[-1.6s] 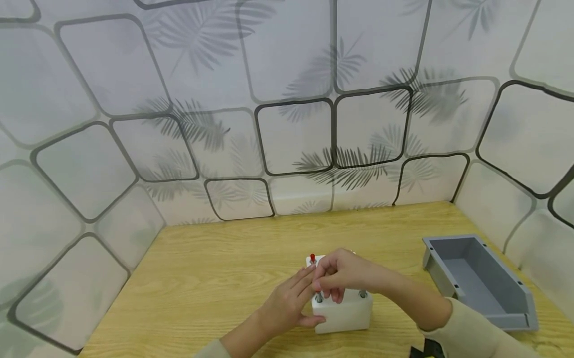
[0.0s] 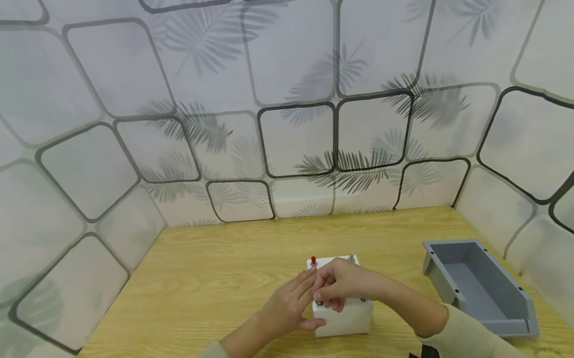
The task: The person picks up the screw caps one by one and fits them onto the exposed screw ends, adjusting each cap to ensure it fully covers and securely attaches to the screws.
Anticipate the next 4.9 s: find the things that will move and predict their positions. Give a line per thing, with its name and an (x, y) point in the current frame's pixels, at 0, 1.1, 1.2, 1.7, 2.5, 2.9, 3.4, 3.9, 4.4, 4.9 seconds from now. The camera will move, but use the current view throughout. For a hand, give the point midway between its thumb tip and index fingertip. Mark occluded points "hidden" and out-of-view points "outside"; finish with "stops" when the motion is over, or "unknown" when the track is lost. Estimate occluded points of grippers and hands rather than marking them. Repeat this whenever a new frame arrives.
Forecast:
right hand: (315, 297) (316, 299) (316, 299) (316, 295) (323, 284) (333, 278) (346, 272) (359, 269) (371, 268) (378, 267)

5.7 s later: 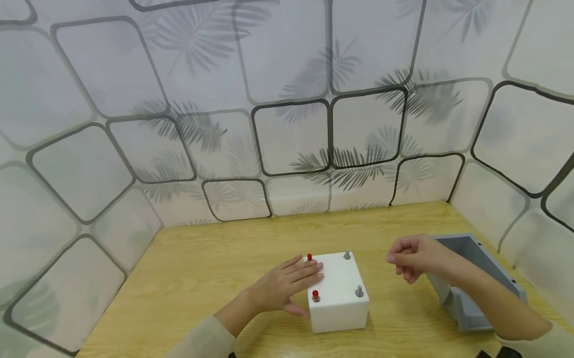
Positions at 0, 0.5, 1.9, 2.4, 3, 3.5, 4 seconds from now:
right hand: (388, 259) (395, 257) (429, 255) (437, 251) (442, 252) (442, 254) (441, 261)

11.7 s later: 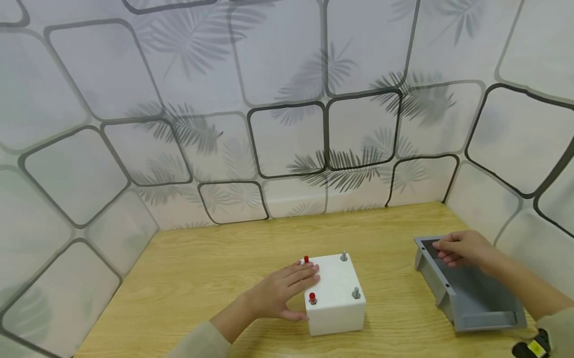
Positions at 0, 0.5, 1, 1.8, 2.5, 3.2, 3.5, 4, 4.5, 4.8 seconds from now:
small red screw cap: hidden hidden (427, 244) (405, 240) (393, 242) (378, 243) (372, 241) (362, 243) (355, 244) (351, 246)
right hand: (433, 248) (431, 244) (423, 242) (401, 237) (388, 238) (375, 240) (369, 238) (359, 239) (352, 242) (349, 242)

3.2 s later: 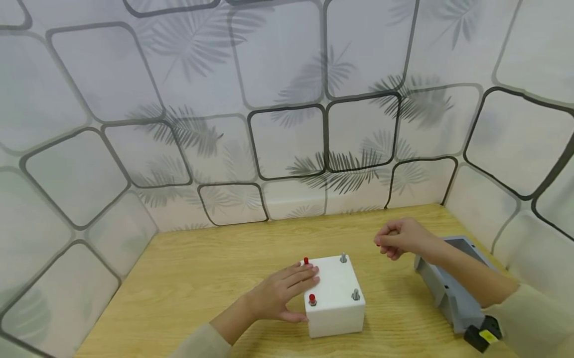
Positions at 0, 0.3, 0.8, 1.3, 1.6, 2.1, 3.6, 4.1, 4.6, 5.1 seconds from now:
small red screw cap: (378, 245) (372, 243) (361, 244) (354, 245) (350, 247) (346, 249) hidden hidden hidden hidden
right hand: (374, 241) (368, 240) (359, 240) (351, 243) (348, 244) (344, 246) (340, 251) stops

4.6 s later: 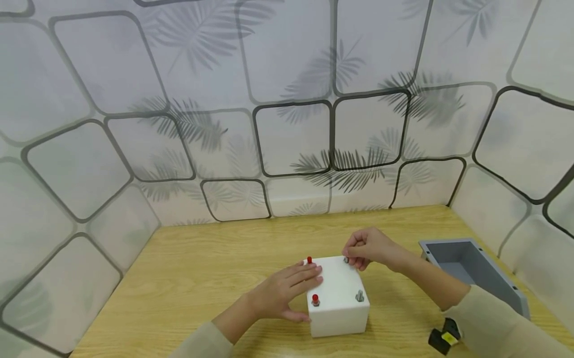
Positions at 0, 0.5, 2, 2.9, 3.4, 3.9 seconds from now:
right hand: (344, 253) (344, 255) (345, 252) (358, 250) (364, 250) (375, 250)

